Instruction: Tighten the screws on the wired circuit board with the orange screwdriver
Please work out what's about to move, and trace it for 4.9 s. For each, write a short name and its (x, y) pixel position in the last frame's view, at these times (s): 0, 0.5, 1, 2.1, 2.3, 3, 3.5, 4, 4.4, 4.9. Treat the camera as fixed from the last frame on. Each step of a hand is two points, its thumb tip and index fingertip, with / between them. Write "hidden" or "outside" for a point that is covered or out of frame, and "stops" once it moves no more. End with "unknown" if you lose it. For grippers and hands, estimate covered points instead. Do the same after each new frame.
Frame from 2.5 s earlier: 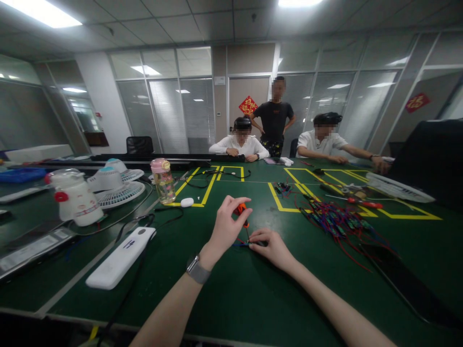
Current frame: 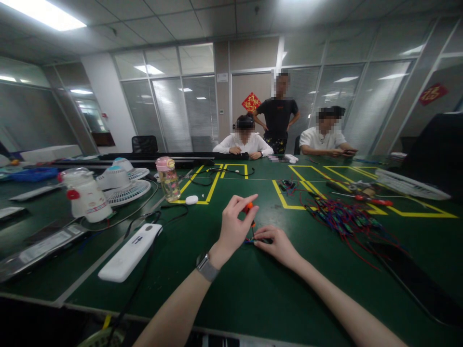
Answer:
left hand: (254, 206)/(257, 195) (250, 205)/(255, 192) (252, 206)/(257, 191) (254, 209)/(258, 195) (252, 207)/(256, 194) (246, 202)/(250, 189) (252, 205)/(256, 194) (253, 206)/(257, 193) (256, 211)/(261, 194) (255, 210)/(260, 193)

